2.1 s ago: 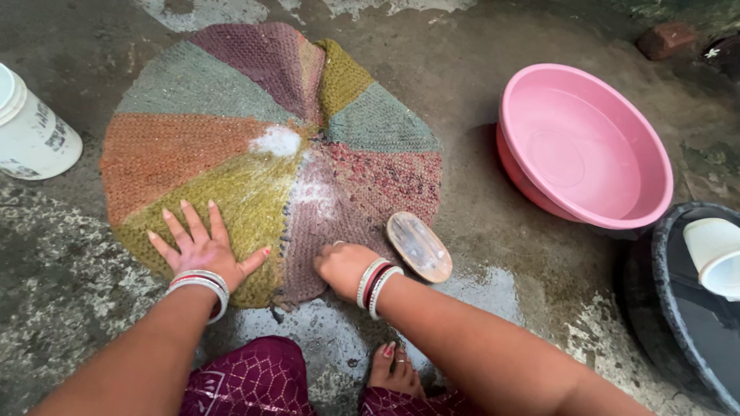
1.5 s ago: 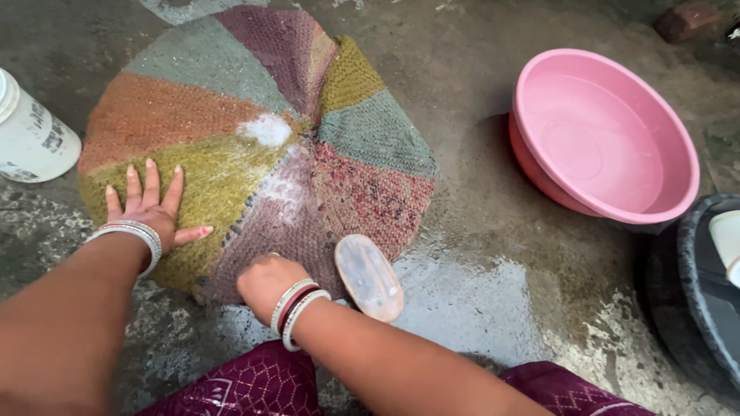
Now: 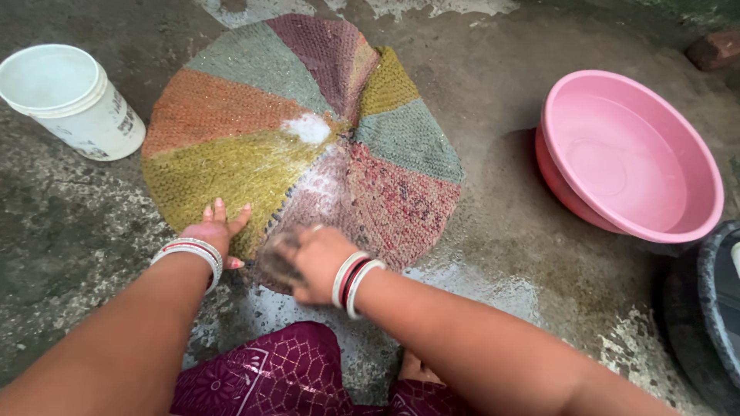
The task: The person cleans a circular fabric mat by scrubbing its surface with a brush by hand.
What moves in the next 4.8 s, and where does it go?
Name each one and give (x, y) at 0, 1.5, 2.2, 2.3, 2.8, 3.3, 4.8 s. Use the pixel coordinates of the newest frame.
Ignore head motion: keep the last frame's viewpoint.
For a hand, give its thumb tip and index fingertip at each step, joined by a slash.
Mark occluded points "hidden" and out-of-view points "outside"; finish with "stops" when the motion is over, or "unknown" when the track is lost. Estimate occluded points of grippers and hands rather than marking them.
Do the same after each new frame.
oval scrub brush: (287, 259) (323, 195) (294, 243) (283, 287) (302, 242) (318, 200) (305, 290)
right hand: (299, 290)/(280, 237) (319, 215)/(324, 170) (298, 269)/(289, 222) (294, 309)/(275, 260) (311, 266)/(304, 225) (316, 225)/(315, 184) (317, 319)/(292, 272)

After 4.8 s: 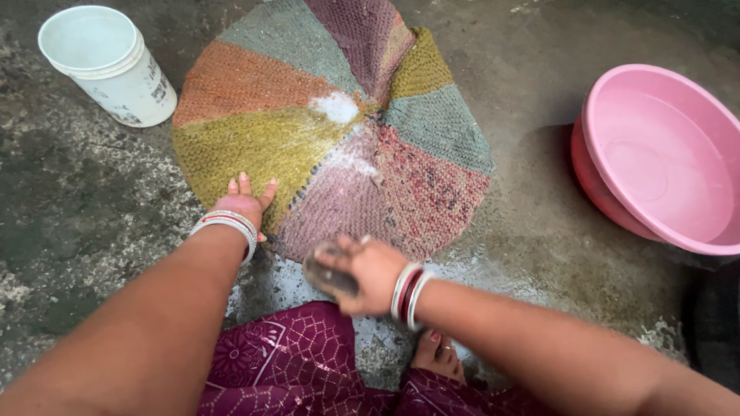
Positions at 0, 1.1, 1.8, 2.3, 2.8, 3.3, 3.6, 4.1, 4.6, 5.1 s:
oval scrub brush: (333, 272) (353, 253) (359, 266) (363, 244) (396, 188) (477, 241) stops
left hand: (254, 238)/(275, 180) (260, 232)/(271, 181) (262, 238)/(271, 182) (263, 239)/(272, 184) (253, 240)/(272, 184) (273, 215)/(269, 194) (359, 238)/(350, 182) (356, 235)/(352, 190) (345, 239)/(351, 193) (275, 230)/(293, 187)
right hand: (342, 302)/(321, 253) (360, 279)/(346, 234) (367, 293)/(352, 239) (367, 270)/(356, 224) (387, 210)/(391, 168) (397, 243)/(397, 202) (385, 260)/(389, 213) (378, 259)/(386, 216) (371, 266)/(384, 232) (288, 282)/(312, 240)

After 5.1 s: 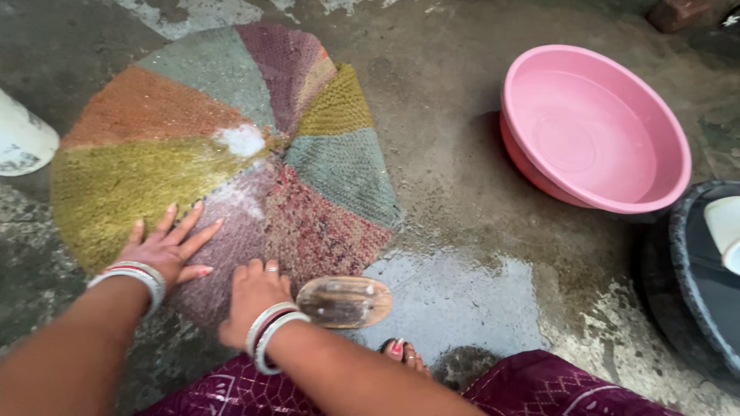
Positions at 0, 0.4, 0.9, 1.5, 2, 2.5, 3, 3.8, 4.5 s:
oval scrub brush: (343, 302) (343, 302) (337, 298) (248, 283) (256, 227) (263, 213) (271, 207) (241, 292) (234, 323)
left hand: (210, 275)/(222, 226) (213, 267)/(225, 221) (211, 266)/(223, 219) (213, 265)/(224, 219) (186, 315)/(201, 229) (188, 309)/(201, 223) (189, 316)/(183, 221) stops
right hand: (224, 330)/(247, 279) (321, 274)/(332, 217) (363, 339)/(349, 264) (256, 316)/(257, 257) (255, 259)/(247, 204) (260, 245)/(256, 191) (269, 240)/(262, 186) (255, 320)/(227, 268) (255, 351)/(207, 303)

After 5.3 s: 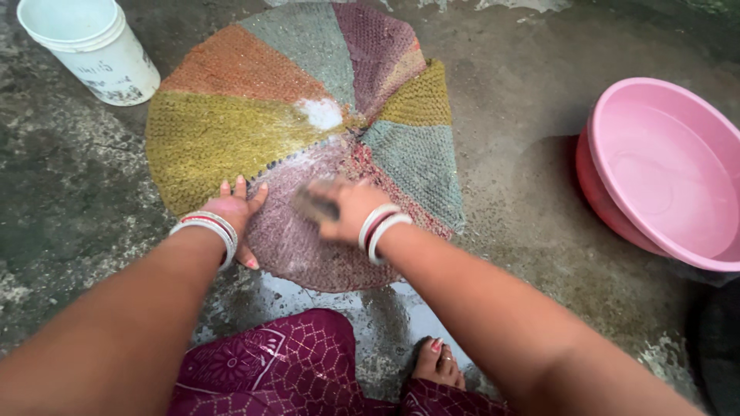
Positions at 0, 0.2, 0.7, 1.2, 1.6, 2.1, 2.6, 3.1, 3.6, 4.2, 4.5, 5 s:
oval scrub brush: (317, 206) (302, 206) (298, 186) (298, 179) (199, 246) (192, 244) (259, 194) (316, 163) (315, 176) (318, 168) (264, 240) (304, 189)
left hand: (244, 268)/(264, 184) (216, 233)/(243, 168) (207, 222)/(205, 163) (201, 216)/(198, 164) (177, 207)/(210, 166) (198, 189)/(209, 174) (207, 194)/(211, 171) (229, 196)/(209, 172) (234, 195)/(211, 172) (239, 198)/(203, 172) (241, 203)/(198, 173) (244, 203)/(200, 172)
right hand: (322, 229)/(310, 183) (304, 235)/(301, 178) (297, 215)/(302, 162) (280, 206)/(287, 159) (204, 281)/(207, 223) (196, 277)/(207, 231) (257, 216)/(260, 167) (312, 196)/(317, 149) (312, 202)/(313, 155) (310, 199)/(309, 153) (267, 267)/(257, 213) (300, 214)/(305, 162)

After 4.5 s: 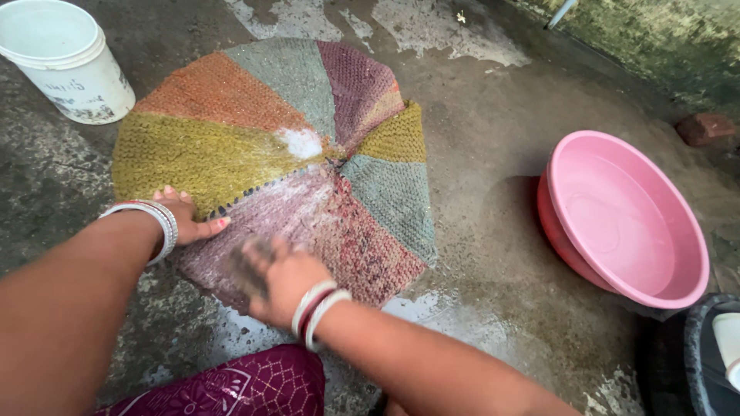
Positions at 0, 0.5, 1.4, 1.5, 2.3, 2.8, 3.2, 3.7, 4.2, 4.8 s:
oval scrub brush: (256, 268) (300, 218) (269, 291) (306, 228) (306, 216) (320, 200) (284, 273) (281, 297) (294, 275) (294, 280)
left hand: (228, 227)/(183, 193) (231, 226)/(186, 193) (213, 250)/(185, 186) (206, 254)/(185, 184) (209, 245)/(188, 185) (213, 241)/(192, 184) (213, 243)/(189, 183) (213, 245)/(191, 183) (214, 248)/(188, 182) (222, 241)/(187, 184)
right hand: (258, 296)/(250, 240) (294, 243)/(301, 191) (282, 310)/(259, 258) (312, 252)/(303, 203) (299, 239)/(305, 187) (313, 228)/(314, 182) (294, 291)/(272, 246) (295, 319)/(273, 269) (304, 303)/(287, 254) (305, 304)/(290, 249)

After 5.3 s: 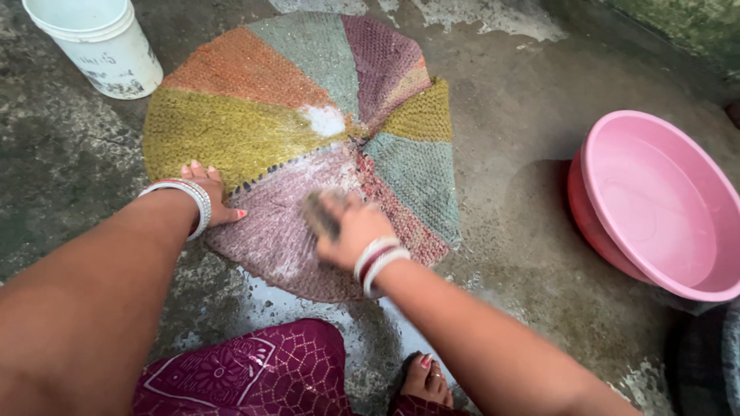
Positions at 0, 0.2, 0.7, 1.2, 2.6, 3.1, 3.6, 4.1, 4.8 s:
oval scrub brush: (325, 217) (304, 296) (306, 269) (332, 229) (318, 298) (322, 273) (352, 219) (377, 199) (395, 201)
left hand: (244, 217)/(210, 166) (244, 217)/(210, 164) (248, 219)/(211, 166) (254, 225)/(209, 164) (259, 231)/(207, 164) (259, 232)/(206, 165) (259, 234)/(205, 169) (258, 234)/(204, 169) (267, 232)/(210, 168)
right hand: (327, 246)/(330, 193) (316, 317)/(294, 265) (320, 301)/(304, 248) (335, 255)/(329, 199) (332, 315)/(314, 266) (334, 301)/(316, 247) (350, 239)/(352, 192) (372, 222)/(379, 177) (387, 219)/(400, 179)

